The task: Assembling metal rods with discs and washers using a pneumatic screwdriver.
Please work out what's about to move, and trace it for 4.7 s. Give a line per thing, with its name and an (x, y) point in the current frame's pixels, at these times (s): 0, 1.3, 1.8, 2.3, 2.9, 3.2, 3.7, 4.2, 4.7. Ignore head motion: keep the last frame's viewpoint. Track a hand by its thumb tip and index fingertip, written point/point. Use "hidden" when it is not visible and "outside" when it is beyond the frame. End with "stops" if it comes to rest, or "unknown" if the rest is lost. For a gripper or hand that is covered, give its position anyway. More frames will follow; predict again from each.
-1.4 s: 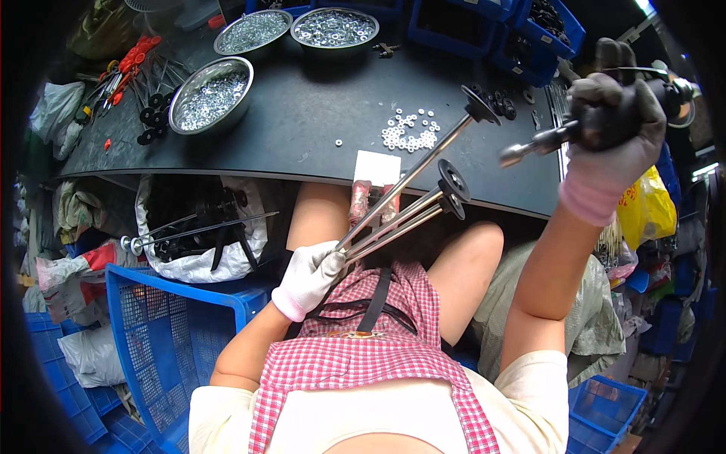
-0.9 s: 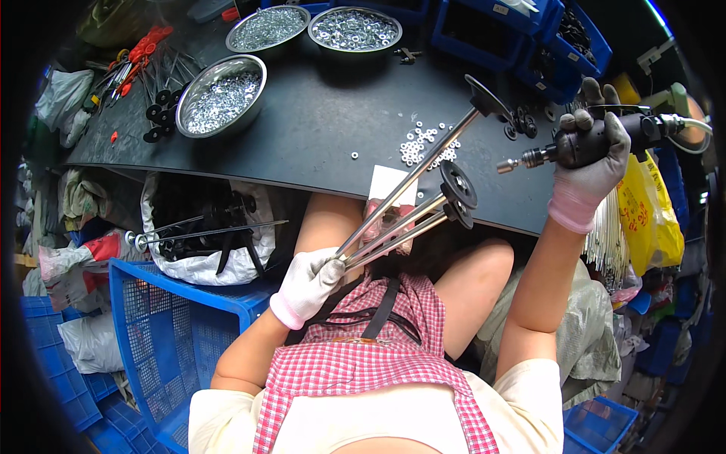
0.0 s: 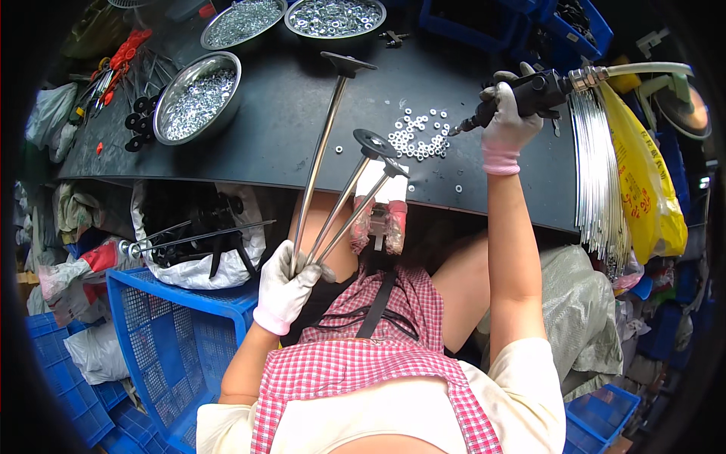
black pneumatic screwdriver: (522, 98) (562, 145) (551, 129) (553, 129) (553, 125) (597, 169) (629, 222) (633, 235) (633, 239)
bunch of metal rods with black discs: (335, 187) (314, 188) (328, 184) (330, 188) (356, 206) (392, 262) (408, 300) (408, 305) (414, 299)
left hand: (318, 266)/(304, 261) (296, 251)/(291, 260) (309, 247)/(302, 258) (308, 249)/(305, 256) (320, 262)/(323, 263) (335, 305)/(333, 312) (349, 324)/(338, 331) (351, 329)/(337, 340) (358, 324)/(344, 332)
right hand: (503, 88)/(523, 69) (546, 130)/(564, 116) (533, 118)/(550, 101) (533, 119)/(539, 111) (532, 117)/(538, 107) (619, 150)/(607, 122) (671, 203)/(645, 139) (676, 223)/(650, 137) (671, 225)/(667, 187)

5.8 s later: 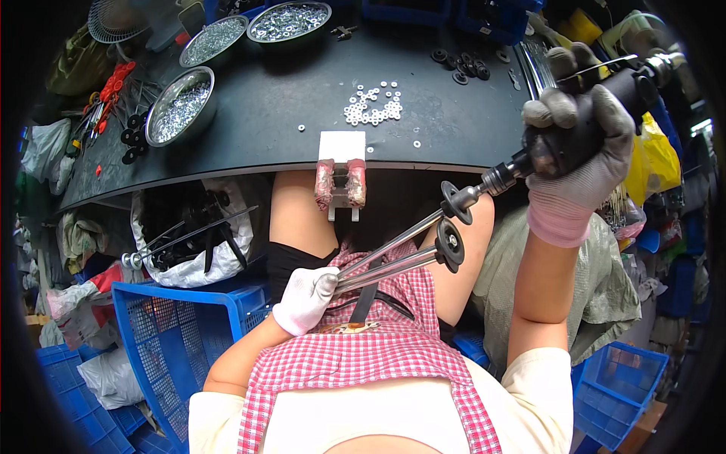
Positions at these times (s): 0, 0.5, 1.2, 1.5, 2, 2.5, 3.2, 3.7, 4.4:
black pneumatic screwdriver: (573, 134) (612, 180) (582, 188) (583, 187) (577, 173) (617, 148) (582, 133) (575, 140) (584, 198)
left hand: (335, 277)/(336, 286) (346, 287)/(358, 273) (348, 283)/(347, 288) (352, 285)/(352, 288) (359, 270)/(355, 280) (349, 282)/(346, 293) (354, 277)/(350, 288) (352, 269)/(345, 283) (346, 275)/(339, 287)
right hand: (618, 105)/(587, 66) (668, 162)/(639, 105) (649, 151)/(607, 83) (634, 146)/(594, 76) (621, 152)/(594, 89) (677, 128)/(644, 61) (626, 98)/(592, 51) (630, 103)/(589, 46) (631, 186)/(603, 110)

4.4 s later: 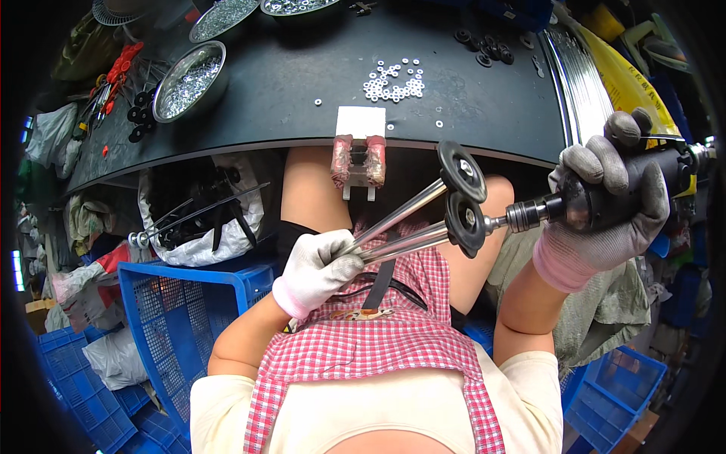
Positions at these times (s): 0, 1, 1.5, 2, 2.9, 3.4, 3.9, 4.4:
black pneumatic screwdriver: (607, 193) (620, 160) (586, 180) (527, 157) (509, 80) (508, 92) stops
bunch of metal rods with black discs: (403, 230) (419, 201) (71, 135) (150, 81) hidden hidden hidden hidden
left hand: (361, 259)/(352, 271) (374, 237)/(361, 251) unknown
right hand: (659, 187)/(634, 105) (662, 135)/(638, 85) (610, 167)/(604, 135) (566, 160)/(563, 144) (496, 105)/(516, 99) (559, 117)/(569, 121) (567, 118)/(571, 121) (612, 124)/(605, 128)

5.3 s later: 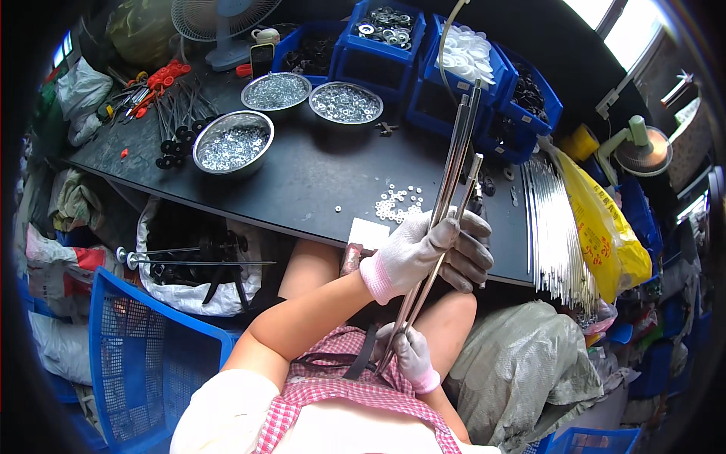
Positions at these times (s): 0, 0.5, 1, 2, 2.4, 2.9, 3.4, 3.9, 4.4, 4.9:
bunch of three metal rods: (440, 221) (430, 220) (407, 237) (382, 228) (361, 237) (362, 221) (387, 240) (370, 232) (376, 246) (390, 251)
black plastic disc: hidden hidden hidden hidden hidden hidden (501, 163) (490, 172) (484, 196) (493, 226)
left hand: (454, 220)/(480, 230) (443, 224)/(472, 230) (416, 178)/(434, 188) (377, 263)/(383, 269) (346, 293)/(357, 302) (343, 271)/(339, 274) (360, 297)/(354, 293) (350, 289)/(345, 284) (352, 303)/(342, 296) (351, 296)/(347, 301)
right hand: (401, 336)/(379, 335) (483, 320)/(462, 305) (420, 217)/(417, 199) (319, 301)/(316, 292) (476, 229)/(469, 225) (501, 173)/(500, 170) (513, 168)/(504, 152) (506, 181)/(500, 163) (485, 205)/(486, 189) (486, 184)/(486, 174)

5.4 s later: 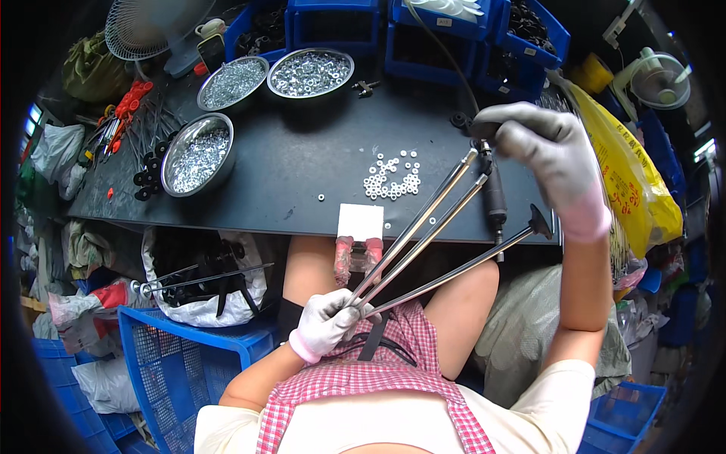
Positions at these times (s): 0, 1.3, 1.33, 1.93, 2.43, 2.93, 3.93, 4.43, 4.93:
bunch of three metal rods: (411, 250) (406, 245) (407, 243) (406, 254) (388, 239) (364, 236) (380, 258) (311, 230) (236, 208)
black plastic disc: (540, 222) hidden hidden (527, 214) (504, 202) (494, 213) (482, 229) (425, 167) (315, 106)
black plastic disc: (485, 127) (461, 160) (461, 160) (462, 189) (431, 175) (442, 164) (450, 193) (354, 140) (237, 113)
black plastic disc: hidden hidden hidden hidden hidden (514, 143) (479, 176) (343, 97) (189, 86)
left hand: (357, 308)/(366, 314) (358, 297)/(362, 310) (359, 296)/(363, 310) (355, 303)/(359, 316) (341, 300)/(346, 312) (307, 282)/(307, 292) (329, 303)/(318, 312) (283, 290)/(290, 301) (235, 274)/(249, 286)
right hand: (508, 131)/(492, 120) (485, 175)/(485, 156) (483, 176)/(484, 154) (518, 73)/(510, 81) (497, 132)/(504, 116) (505, 150)/(514, 141) (486, 195)/(493, 172) (502, 180)/(526, 170) (526, 178)/(505, 176)

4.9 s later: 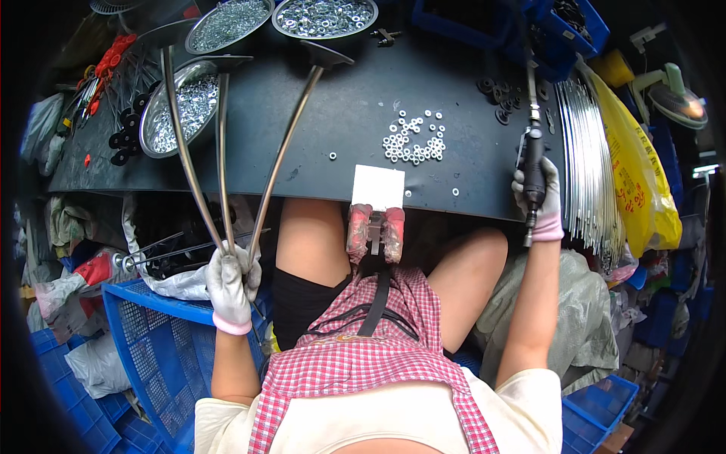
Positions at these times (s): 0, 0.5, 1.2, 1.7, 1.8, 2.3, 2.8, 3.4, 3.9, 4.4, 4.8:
black pneumatic screwdriver: (533, 170) (463, 108) (479, 135) (534, 137) (533, 139) (521, 122) (516, 128) (504, 110) (600, 119) (609, 135) (621, 132)
bunch of three metal rods: (225, 176) (212, 164) (219, 165) (230, 161) (229, 163) (228, 164) (237, 165) (246, 160) (366, 192) (370, 202) (375, 206)
black plastic disc: (327, 53) (273, 22) hidden hidden hidden hidden hidden hidden (518, 163) (505, 158) (505, 182)
black plastic disc: (227, 61) (201, 48) hidden hidden hidden hidden hidden hidden (435, 100) (444, 120) (450, 140)
black plastic disc: (168, 32) (147, 28) hidden hidden hidden hidden hidden hidden (424, 42) (381, 44) (403, 84)
left hand: (227, 258)/(243, 267) (219, 230)/(238, 248) (223, 219)/(245, 240) (232, 210)/(251, 232) (231, 211)/(253, 231) (231, 208)/(251, 228) (237, 206)/(258, 226) (243, 205)/(260, 227) (331, 253)/(320, 261) (335, 267)/(342, 270) (331, 268)/(334, 272)
right hand: (546, 160)/(523, 152) (482, 85)/(454, 65) (501, 119)/(487, 99) (538, 124)/(557, 104) (536, 127)/(551, 109) (510, 111)/(528, 93) (500, 118)/(504, 104) (487, 106)/(493, 86) (637, 102)/(610, 73) (635, 113)/(609, 84) (655, 110)/(624, 80)

